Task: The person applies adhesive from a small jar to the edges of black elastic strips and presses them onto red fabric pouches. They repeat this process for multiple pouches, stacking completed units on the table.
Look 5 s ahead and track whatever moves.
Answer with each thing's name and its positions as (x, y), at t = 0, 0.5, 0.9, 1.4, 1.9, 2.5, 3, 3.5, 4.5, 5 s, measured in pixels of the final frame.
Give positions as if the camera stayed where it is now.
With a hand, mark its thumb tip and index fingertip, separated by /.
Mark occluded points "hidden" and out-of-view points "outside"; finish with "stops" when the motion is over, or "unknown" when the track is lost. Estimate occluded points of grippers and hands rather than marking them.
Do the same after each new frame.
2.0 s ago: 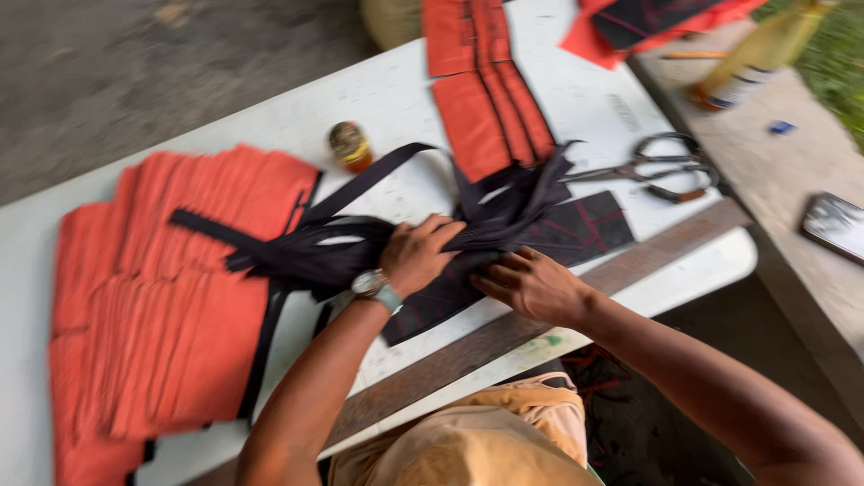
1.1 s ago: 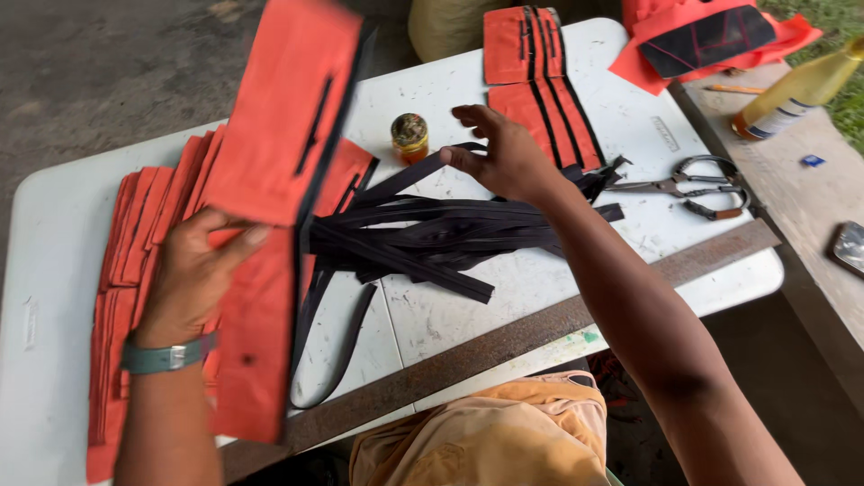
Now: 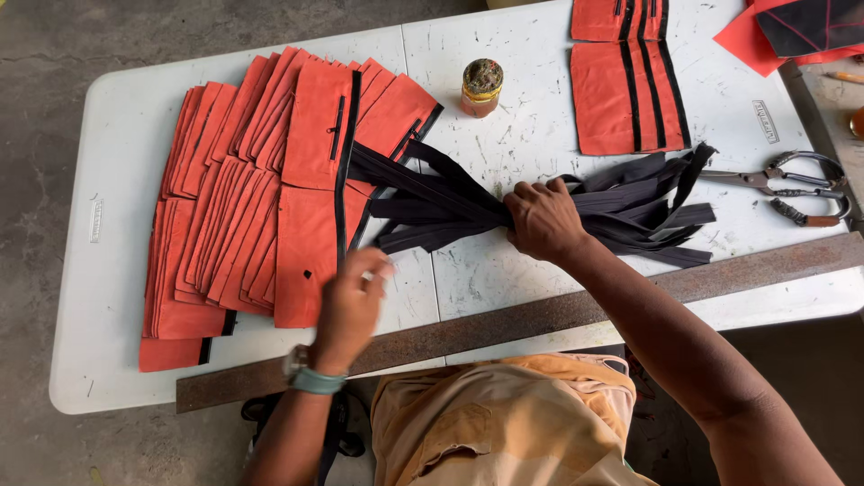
bundle of black strips: (533, 213) (592, 132) (731, 152) outside outside outside outside outside stops
single black strip: (376, 235) (315, 171) outside hidden hidden hidden hidden hidden hidden hidden
small glass jar of amber adhesive: (481, 90) (481, 90) (481, 90) (481, 90) (481, 90) (481, 90) (481, 90) (481, 90) (591, 260) (637, 229)
glue-crusted jar lid: (482, 76) (482, 76) (482, 76) (482, 76) (482, 76) (482, 76) (482, 76) (482, 76) (602, 256) (754, 286)
left hand: (387, 272)/(383, 264) (303, 151)/(238, 112) (713, 41)/outside (852, 143)/(825, 3) (550, 160)/(526, 110) (674, 299)/(705, 263) (788, 246)/(786, 239) (591, 175)/(600, 158) (603, 279)/(596, 248) (648, 264)/(637, 224)
right hand: (510, 228)/(515, 204) (571, 124)/(573, 126) (641, 195)/(621, 85) outside outside (845, 184)/(836, 168) outside/(855, 177) (839, 260)/outside (599, 272)/(618, 231) (762, 309)/(767, 257)

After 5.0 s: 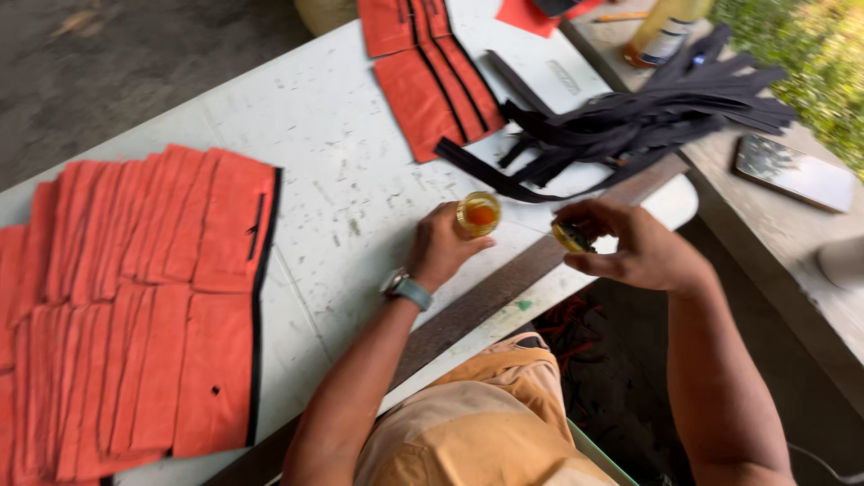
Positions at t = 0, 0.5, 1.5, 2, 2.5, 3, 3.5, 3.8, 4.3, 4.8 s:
red zippered pouch panel with black edge: (224, 292) (224, 292) (212, 286) (335, 274) (339, 278) stops
small glass jar of amber adhesive: (477, 216) (474, 201) (509, 185) (513, 177) (518, 186) (524, 178) (521, 199) (524, 199) (525, 182) (527, 181)
glue-crusted jar lid: (572, 236) hidden hidden hidden (565, 170) (565, 170) (566, 167) (575, 172) (565, 178) (565, 178)
left hand: (494, 245)/(473, 213) (488, 224)/(468, 191) (256, 259)/(248, 263) (423, 260)/(409, 237) (537, 218)/(503, 164) (535, 202)/(520, 162) (514, 211)/(522, 175) (528, 217)/(521, 175) (532, 212)/(514, 149) (378, 264)/(381, 240)
right hand: (581, 256)/(573, 208) (863, 174)/outside (519, 214)/(517, 177) (525, 198)/(521, 183) (541, 194)/(562, 118) (754, 105)/(804, 95) (566, 189)/(573, 156) (568, 190)/(587, 127) (567, 204)/(568, 140) (566, 181)/(522, 179)

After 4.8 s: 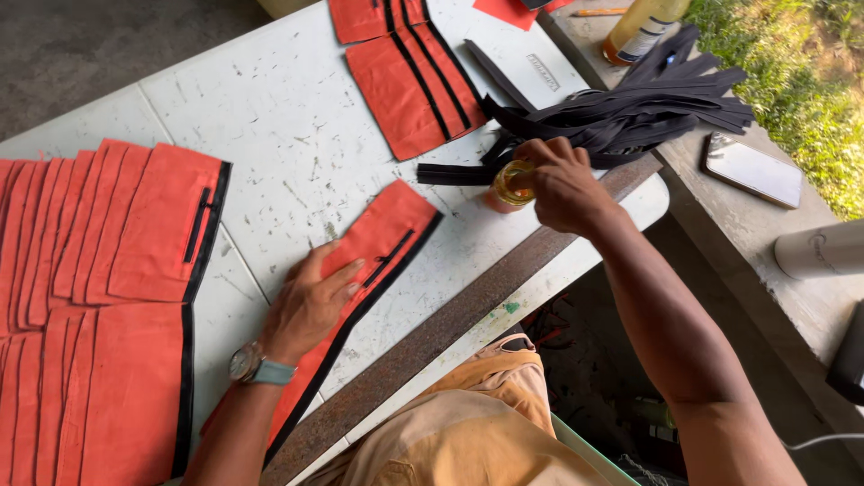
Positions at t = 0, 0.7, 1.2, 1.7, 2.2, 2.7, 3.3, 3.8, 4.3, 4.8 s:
red zippered pouch panel with black edge: (321, 305) (341, 300) (345, 297) (347, 296) (306, 265) (307, 255) (295, 234) (291, 228) (289, 224) (291, 217)
left hand: (359, 288)/(361, 261) (350, 286)/(354, 259) (354, 288)/(356, 258) (356, 287)/(358, 257) (297, 250)/(281, 223) (311, 282)/(302, 248) (292, 264)/(282, 234) (298, 284)/(285, 248) (298, 282)/(283, 243) (302, 278)/(286, 239)
right hand: (550, 194)/(506, 191) (565, 274)/(534, 216) (477, 266)/(463, 202) (442, 326)/(419, 253) (399, 291)/(362, 232) (379, 291)/(332, 234) (532, 216)/(506, 181) (564, 215)/(519, 195) (394, 287)/(330, 255) (381, 320)/(330, 312)

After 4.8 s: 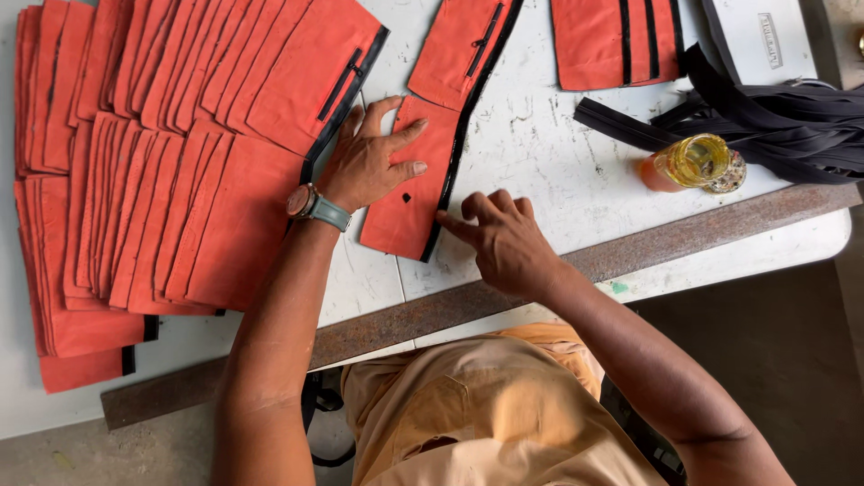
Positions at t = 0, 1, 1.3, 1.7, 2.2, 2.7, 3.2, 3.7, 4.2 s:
red zippered pouch panel with black edge: (435, 105) (442, 104) (435, 106) (437, 98) (432, 96) (432, 96) (434, 119) (438, 123) (420, 148)
left hand: (425, 174)/(423, 126) (404, 206)/(404, 204) (396, 208)/(390, 221) (400, 203)/(394, 212) (346, 359)/(334, 359) (363, 241)/(366, 224) (413, 195)/(418, 176) (431, 140)/(445, 114) (443, 116)/(463, 95)
right hand: (491, 247)/(443, 219) (549, 163)/(499, 127) (499, 130)/(453, 109) (493, 118)/(484, 101) (715, 194)/(725, 163) (542, 245)/(510, 215) (496, 193)/(456, 169) (536, 140)/(500, 111) (572, 75)/(526, 26)

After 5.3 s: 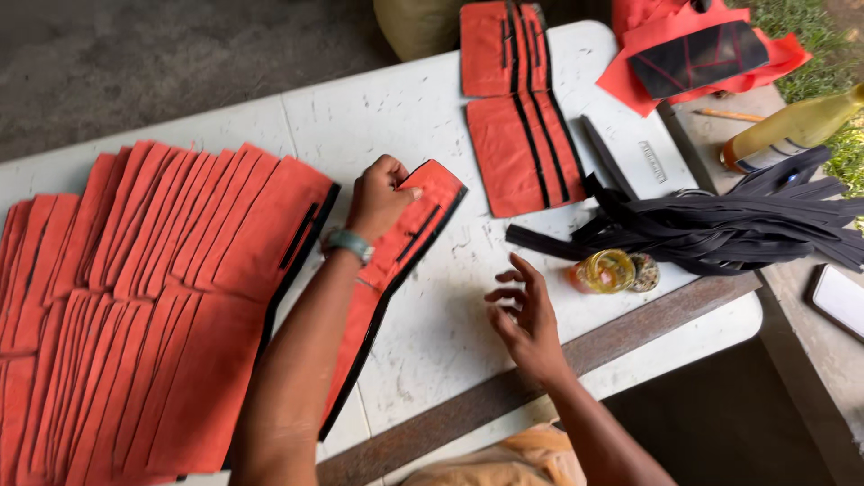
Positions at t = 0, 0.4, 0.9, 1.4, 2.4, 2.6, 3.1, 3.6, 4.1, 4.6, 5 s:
red zippered pouch panel with black edge: (371, 283) (478, 142) (471, 111) (495, 107) stops
red zippered pouch panel with black edge: (236, 297) (236, 297) (236, 297) (268, 279) (263, 276) (372, 259) (382, 253) (376, 259) (380, 262) (383, 263) (390, 264)
left hand: (420, 182)/(404, 166) (457, 19)/(440, 13) (433, 13)/outside (310, 274)/(288, 261) (306, 241)/(299, 242) (395, 236)/(382, 230) (512, 227)/(513, 197) (385, 234)/(386, 205) (391, 248)/(393, 226) (429, 204)/(430, 193) (445, 195)/(442, 192)
right hand: (494, 304)/(509, 250) (561, 256)/(549, 215) (533, 311)/(553, 263) (642, 287)/(652, 236) (655, 305)/(657, 268) (581, 245)/(582, 204) (526, 169)/(518, 146) (541, 317)/(533, 268) (471, 215)/(469, 158) (471, 221)/(471, 173) (474, 223)/(475, 168)

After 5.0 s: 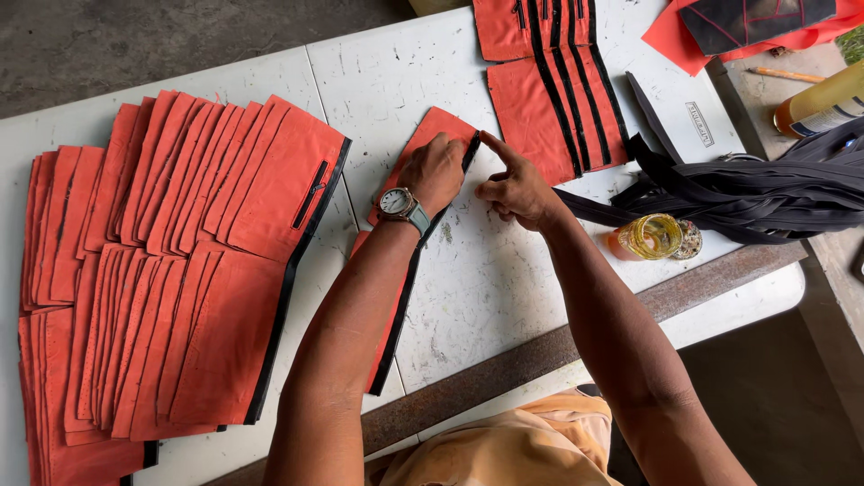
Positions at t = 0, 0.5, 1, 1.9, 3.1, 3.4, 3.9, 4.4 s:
red zippered pouch panel with black edge: (394, 236) (391, 233) (389, 216) (391, 195) (384, 195) stops
small glass jar of amber adhesive: (647, 239) (647, 239) (647, 239) (647, 239) (633, 201) (624, 212) stops
left hand: (452, 165)/(450, 161) (420, 153)/(419, 144) (381, 249)/(372, 214) (384, 223)/(380, 198) (381, 225)/(374, 195) stops
right hand: (483, 195)/(484, 137) (482, 228)/(465, 158) (455, 268)/(424, 216) (434, 323)/(420, 301) (658, 230)/(655, 202) (479, 335)/(434, 266) (437, 370)/(387, 304) (427, 370)/(388, 333)

